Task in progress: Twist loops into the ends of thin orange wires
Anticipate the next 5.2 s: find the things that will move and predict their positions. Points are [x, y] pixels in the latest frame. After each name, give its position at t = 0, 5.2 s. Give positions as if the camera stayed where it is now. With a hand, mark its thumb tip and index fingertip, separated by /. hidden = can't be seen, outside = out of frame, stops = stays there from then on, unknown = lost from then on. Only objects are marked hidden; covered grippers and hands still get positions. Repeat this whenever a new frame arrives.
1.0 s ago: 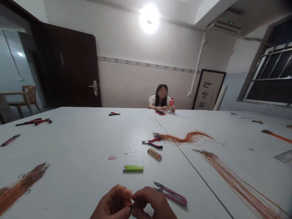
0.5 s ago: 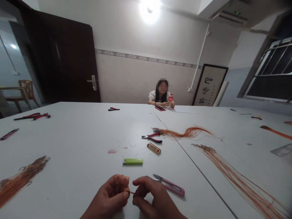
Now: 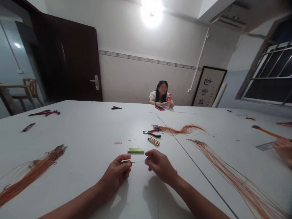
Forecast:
right hand: [147, 161]/[145, 157] [151, 170]/[146, 172]

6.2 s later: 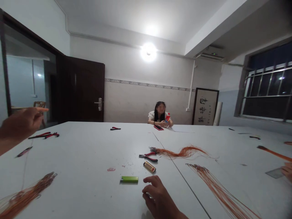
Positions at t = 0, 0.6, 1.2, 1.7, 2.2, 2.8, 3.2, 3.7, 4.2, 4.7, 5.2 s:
thin orange wire with hook: [27, 152] [110, 150] outside outside [128, 196] [134, 196] stops
left hand: [44, 112]/[46, 107] [112, 139]/[115, 130] unknown
right hand: [149, 194]/[143, 195] [145, 193]/[148, 167] unknown

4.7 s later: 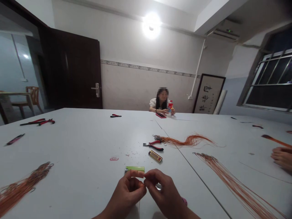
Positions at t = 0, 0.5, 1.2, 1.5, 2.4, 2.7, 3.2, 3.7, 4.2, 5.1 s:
thin orange wire with hook: [140, 198] [140, 195] [142, 192] [141, 193] [142, 193] [142, 194] [142, 194] [142, 195] stops
left hand: [147, 185]/[144, 177] [145, 185]/[142, 177] [148, 189]/[144, 180] [146, 189]/[143, 179] [144, 180]/[142, 177] [143, 182]/[143, 179] [143, 183]/[143, 175] [144, 183]/[143, 175] [143, 184]/[143, 175] [141, 181]/[141, 173]
right hand: [148, 182]/[144, 181] [148, 184]/[144, 179] [152, 188]/[138, 176] [154, 186]/[143, 177] [149, 183]/[143, 174] [148, 185]/[142, 175] [148, 185]/[143, 176] [149, 185]/[143, 176] [148, 185]/[144, 178] [148, 184]/[144, 179]

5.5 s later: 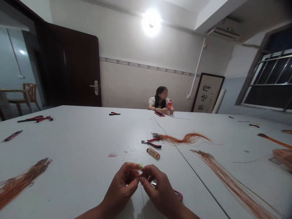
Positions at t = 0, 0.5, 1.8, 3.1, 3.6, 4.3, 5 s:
left hand: [139, 177]/[140, 169] [140, 175]/[140, 169] [140, 178]/[139, 175] [139, 176]/[137, 174] [139, 177]/[139, 174] [138, 177]/[138, 173] [139, 175]/[138, 168]
right hand: [143, 179]/[140, 175] [144, 181]/[140, 177] [144, 180]/[140, 176] [147, 177]/[147, 160] [143, 179]/[140, 179] [141, 183]/[139, 185] [144, 176]/[143, 178]

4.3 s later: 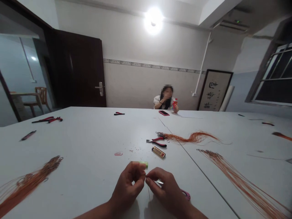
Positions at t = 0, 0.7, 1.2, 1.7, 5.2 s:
left hand: [145, 174]/[144, 170] [145, 172]/[144, 165] [146, 178]/[148, 170] [146, 179]/[148, 172] outside/[1, 206]
right hand: [148, 180]/[146, 182] [150, 173]/[149, 175] unknown

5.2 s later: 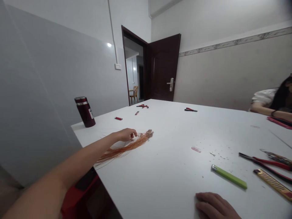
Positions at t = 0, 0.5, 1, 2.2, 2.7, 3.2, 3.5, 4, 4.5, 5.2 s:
thin orange wire with hook: hidden hidden [129, 136] [130, 119] hidden outside [268, 214] [263, 206] [268, 214] [267, 213]
left hand: [135, 138]/[136, 136] [133, 137]/[139, 134] [128, 130]/[135, 126] [139, 80]/[145, 73] unknown

